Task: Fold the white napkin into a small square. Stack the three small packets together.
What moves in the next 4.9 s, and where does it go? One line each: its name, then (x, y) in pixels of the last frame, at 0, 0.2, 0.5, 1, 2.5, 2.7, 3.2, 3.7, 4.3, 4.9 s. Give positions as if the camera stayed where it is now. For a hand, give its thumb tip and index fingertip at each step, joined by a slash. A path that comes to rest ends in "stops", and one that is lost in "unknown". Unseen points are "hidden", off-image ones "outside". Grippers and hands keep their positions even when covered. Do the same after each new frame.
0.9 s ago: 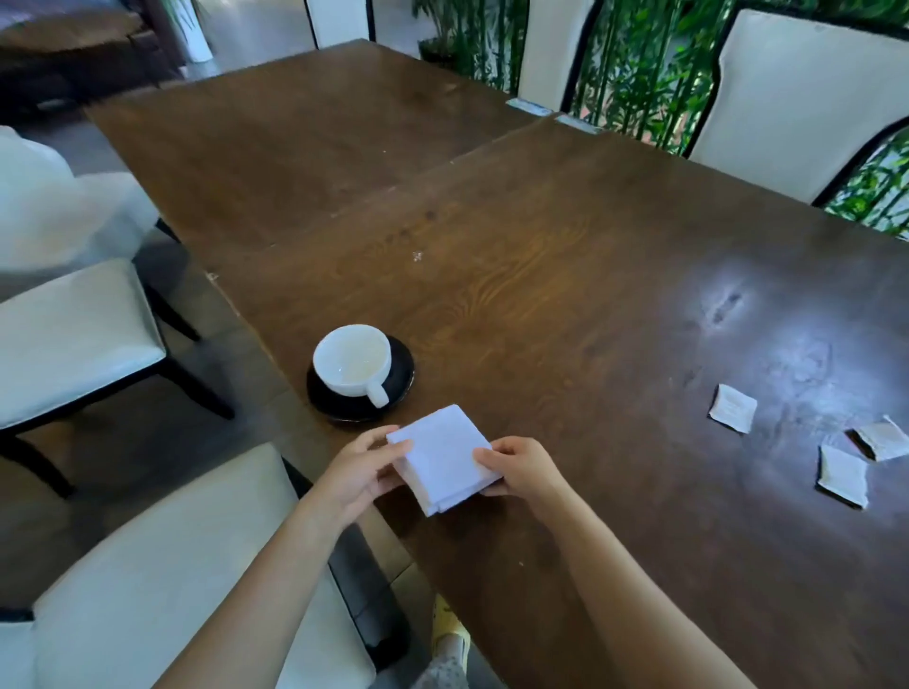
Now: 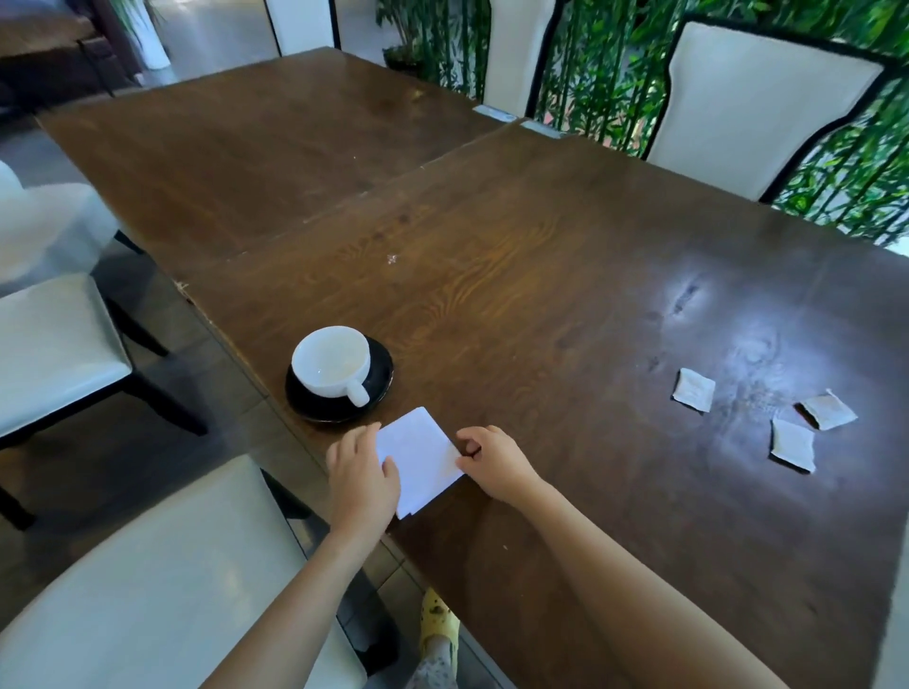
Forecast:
white folded napkin: (419, 460) (421, 434) stops
small white packet: (693, 389) (693, 389) (693, 389) (703, 384) (829, 424) (827, 421) (816, 407) (789, 395) (715, 322) (479, 226)
small white packet: (793, 445) (793, 445) (793, 445) (797, 434) (833, 422) (831, 418) (822, 404) (792, 392) (647, 310) (487, 220)
small white packet: (828, 411) (828, 411) (828, 411) (828, 411) (833, 416) (831, 412) (830, 400) (795, 389) (654, 309) (499, 221)
left hand: (388, 452)/(373, 420) (406, 439)/(399, 397) (511, 400)/(491, 375) (690, 377)/(684, 366) (835, 404)/(829, 397) (830, 401)/(822, 398) (825, 391)/(850, 371) (799, 385)/(800, 378) (718, 342)/(723, 308) (482, 240)/(480, 222)
right hand: (458, 450)/(456, 429) (526, 452)/(526, 432) (643, 460)/(640, 450) (810, 448)/(809, 453) (861, 423)/(868, 419) (856, 418)/(861, 418) (833, 392)/(835, 388) (813, 386)/(807, 382) (721, 306)/(723, 318) (490, 219)/(482, 217)

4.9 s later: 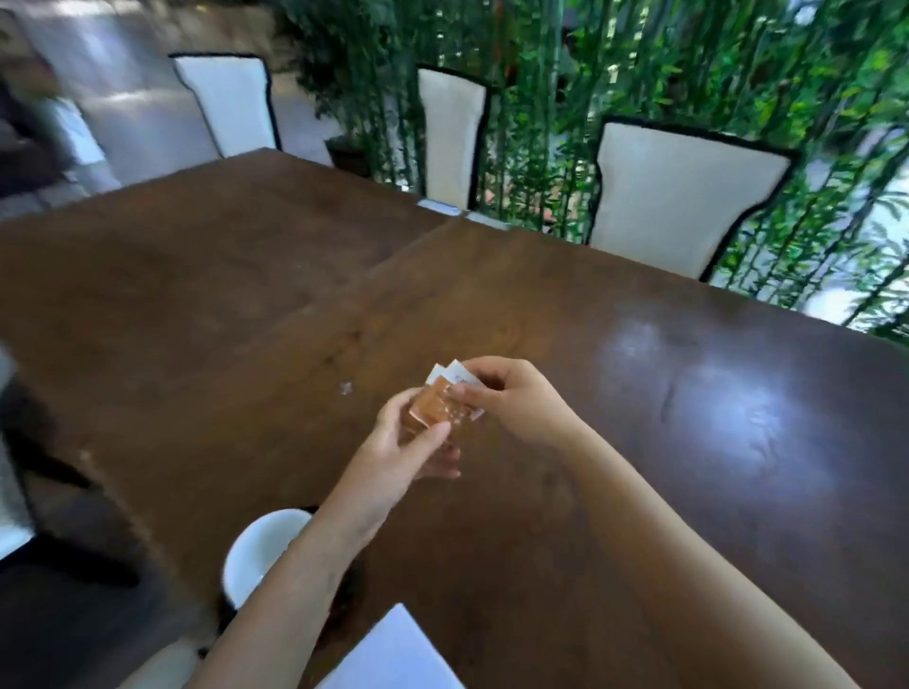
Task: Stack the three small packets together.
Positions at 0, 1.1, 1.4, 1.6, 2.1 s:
small white packet: (440, 403) (235, 494) stops
small white packet: (447, 389) (242, 488) stops
small white packet: (462, 384) (245, 480) stops
left hand: (445, 423)/(440, 393) (234, 511)/(223, 476) (227, 500)/(225, 474) (232, 494)/(216, 475) (238, 513)/(220, 489)
right hand: (451, 390)/(442, 388) (255, 489)/(246, 472) (255, 475)/(258, 474) (258, 472)/(259, 471) (248, 470)/(252, 467)

